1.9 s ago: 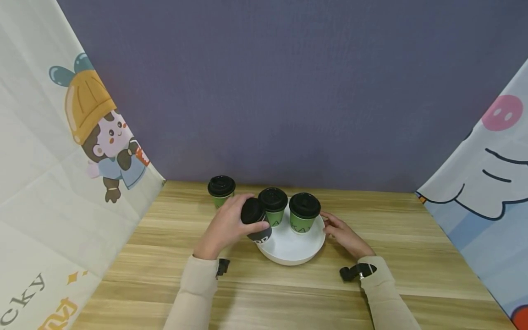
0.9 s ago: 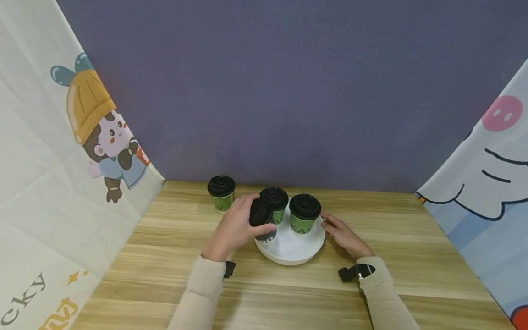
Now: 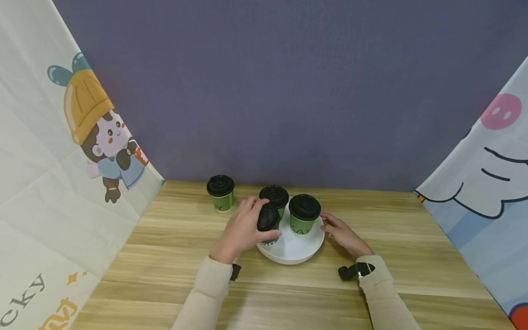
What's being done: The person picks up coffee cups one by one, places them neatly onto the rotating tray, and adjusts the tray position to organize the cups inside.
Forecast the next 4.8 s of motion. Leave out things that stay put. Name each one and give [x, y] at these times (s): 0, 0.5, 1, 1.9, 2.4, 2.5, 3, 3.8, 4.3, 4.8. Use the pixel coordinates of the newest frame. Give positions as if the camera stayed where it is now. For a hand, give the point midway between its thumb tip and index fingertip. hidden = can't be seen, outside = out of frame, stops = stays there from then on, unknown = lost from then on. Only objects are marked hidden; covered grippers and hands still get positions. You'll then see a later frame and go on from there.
green coffee cup with black lid: [275, 204] [275, 204] [275, 204] [273, 205] [273, 205] [274, 205] [277, 204] [279, 203] [280, 204] [284, 199]
left hand: [276, 217] [278, 219] [280, 221] [278, 224] [276, 224] [276, 223] [274, 219] [253, 205] [239, 201] [235, 196]

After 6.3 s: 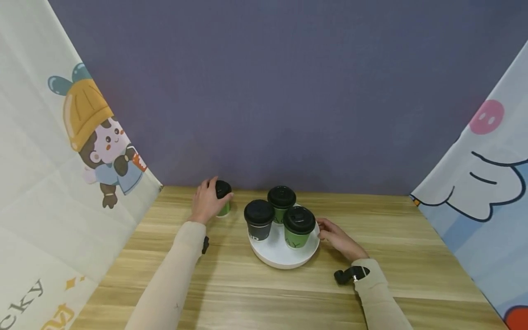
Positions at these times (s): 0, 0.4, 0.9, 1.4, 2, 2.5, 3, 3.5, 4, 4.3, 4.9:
green coffee cup with black lid: [221, 198] [219, 200] [218, 201] [218, 202] [216, 208] [213, 211] [215, 212] [217, 213] [222, 214] [224, 218] [231, 222]
green coffee cup with black lid: [299, 226] [299, 226] [299, 226] [299, 226] [299, 226] [296, 232] [295, 232] [295, 233] [295, 233] [291, 238] [289, 239]
left hand: [225, 185] [223, 188] [223, 191] [222, 193] [220, 203] [217, 207] [219, 207] [220, 206] [224, 205] [226, 209] [234, 212]

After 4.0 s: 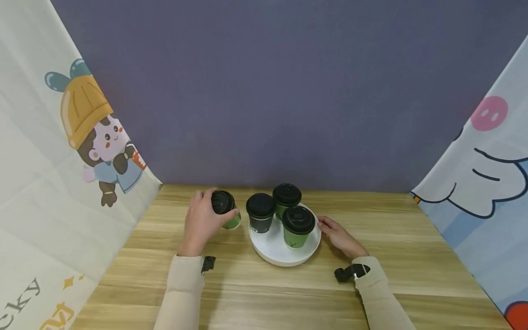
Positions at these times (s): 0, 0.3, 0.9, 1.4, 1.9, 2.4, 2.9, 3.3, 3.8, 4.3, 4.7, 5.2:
green coffee cup with black lid: [225, 209] [228, 213] [235, 217] [238, 220] [253, 224] [259, 227] [261, 231] [263, 232] [266, 233] [264, 232] [270, 230] [270, 230]
green coffee cup with black lid: [298, 226] [294, 231] [293, 232] [290, 233] [292, 235] [290, 235] [290, 235] [290, 235] [294, 235] [297, 232] stops
left hand: [227, 200] [230, 203] [238, 206] [242, 210] [259, 217] [266, 218] [268, 224] [270, 225] [274, 225] [271, 226] [277, 223] [280, 223]

